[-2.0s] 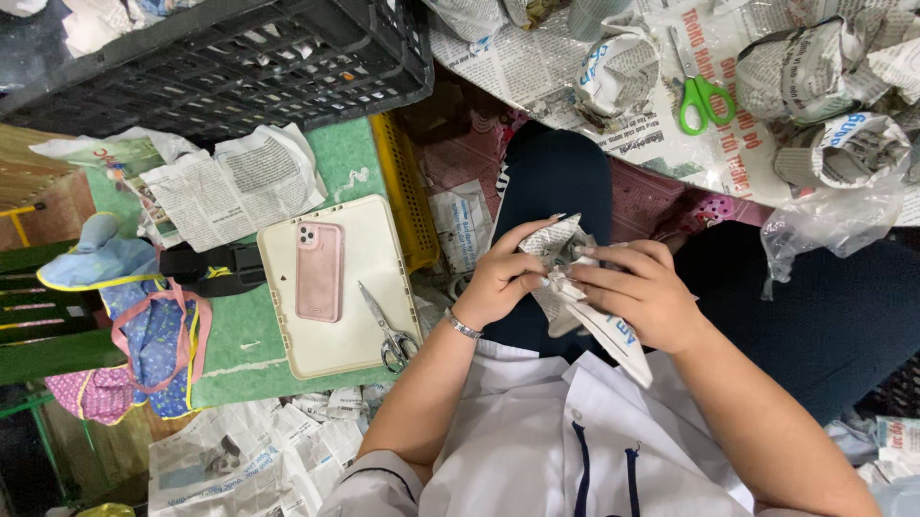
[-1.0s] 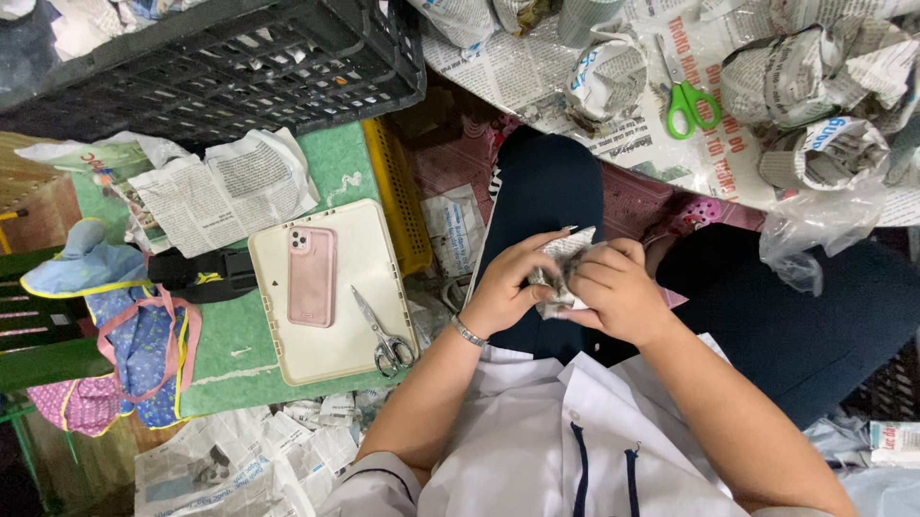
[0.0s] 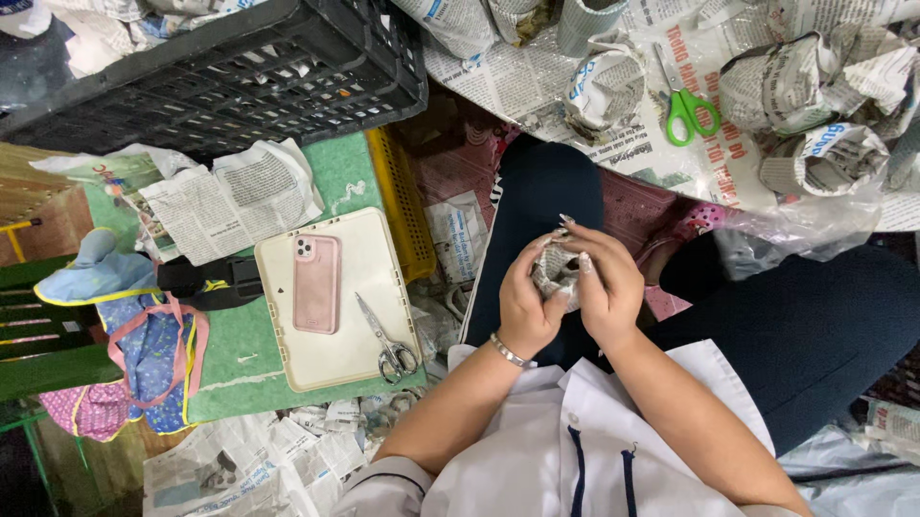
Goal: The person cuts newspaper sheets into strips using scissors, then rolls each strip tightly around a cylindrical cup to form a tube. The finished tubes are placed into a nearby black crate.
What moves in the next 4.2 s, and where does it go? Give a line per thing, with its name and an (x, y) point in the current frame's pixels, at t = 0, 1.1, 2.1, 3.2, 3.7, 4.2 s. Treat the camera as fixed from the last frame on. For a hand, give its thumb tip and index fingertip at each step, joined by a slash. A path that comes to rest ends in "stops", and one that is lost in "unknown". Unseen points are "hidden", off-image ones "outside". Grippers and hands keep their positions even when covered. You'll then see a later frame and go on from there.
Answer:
small newspaper-wrapped cup: (558, 270) (595, 311) (614, 300) (665, 230) (685, 223) (708, 46)
left hand: (570, 288)/(543, 245) (599, 301)/(600, 260) (608, 287)/(594, 226) (694, 247)/(687, 212) (710, 243)/(705, 204) (696, 188)/(694, 131)
right hand: (582, 259)/(571, 241) (623, 281)/(598, 280) (643, 271)/(644, 233) (704, 190)/(665, 177) (723, 177)/(693, 175) outside

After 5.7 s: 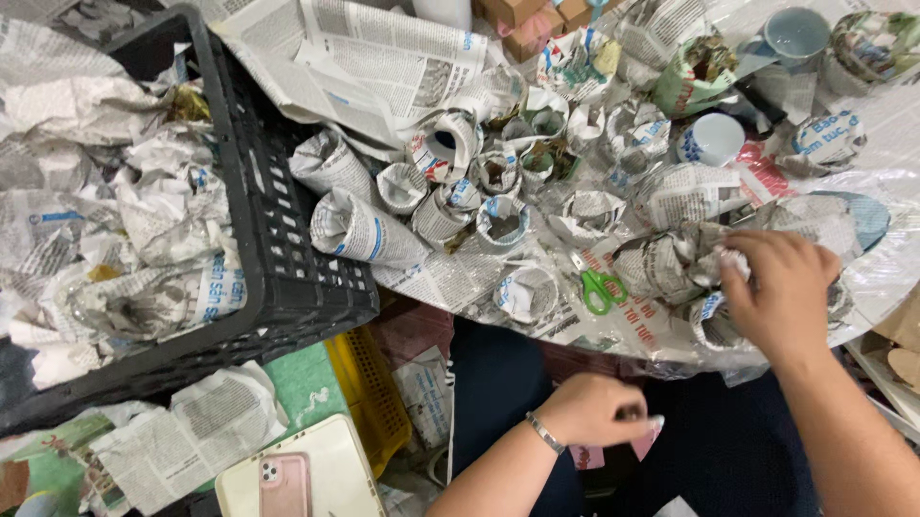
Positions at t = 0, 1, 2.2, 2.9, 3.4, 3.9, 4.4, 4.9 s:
newspaper sheet with blue headlines: (345, 75) (345, 75) (345, 75) (345, 75) (345, 75) (325, 90) (543, 154) (569, 389)
left hand: (649, 427)/(634, 417) (632, 414)/(607, 392) (637, 426)/(612, 404) (640, 422)/(617, 399) (632, 410)/(621, 404) unknown
right hand: (724, 263)/(735, 250) (845, 188)/(866, 202) (637, 204)/(649, 159) (607, 186)/(620, 161) (396, 112)/(394, 69) (339, 72)/(339, 65) (692, 171)/(683, 198) (673, 435)/(703, 402)

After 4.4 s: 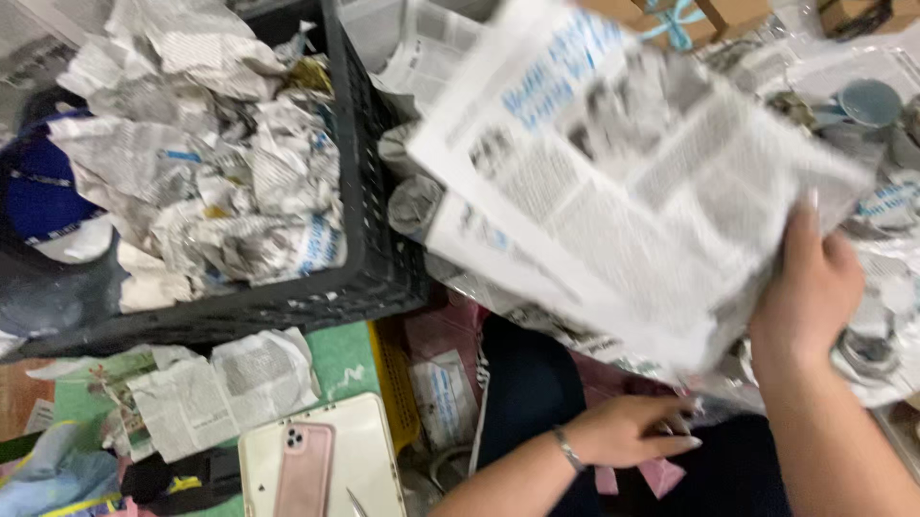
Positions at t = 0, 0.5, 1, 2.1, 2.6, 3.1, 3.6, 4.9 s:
newspaper sheet with blue headlines: (632, 180) (603, 405) (532, 392) (608, 353) (637, 338) (645, 345) (590, 372) (460, 396)
left hand: (683, 450)/(690, 416) (532, 443)/(538, 431) (505, 457)/(500, 431) outside/(549, 451) (455, 469)/(454, 453) (433, 448)/(432, 450) (452, 433)/(441, 421) (562, 511)/(557, 462)
right hand: (801, 216)/(785, 239) (718, 468)/(751, 442) (631, 484)/(607, 434) (711, 415)/(706, 398) (760, 415)/(759, 398) (796, 422)/(790, 404) (752, 437)/(752, 423) (647, 331)/(666, 319)

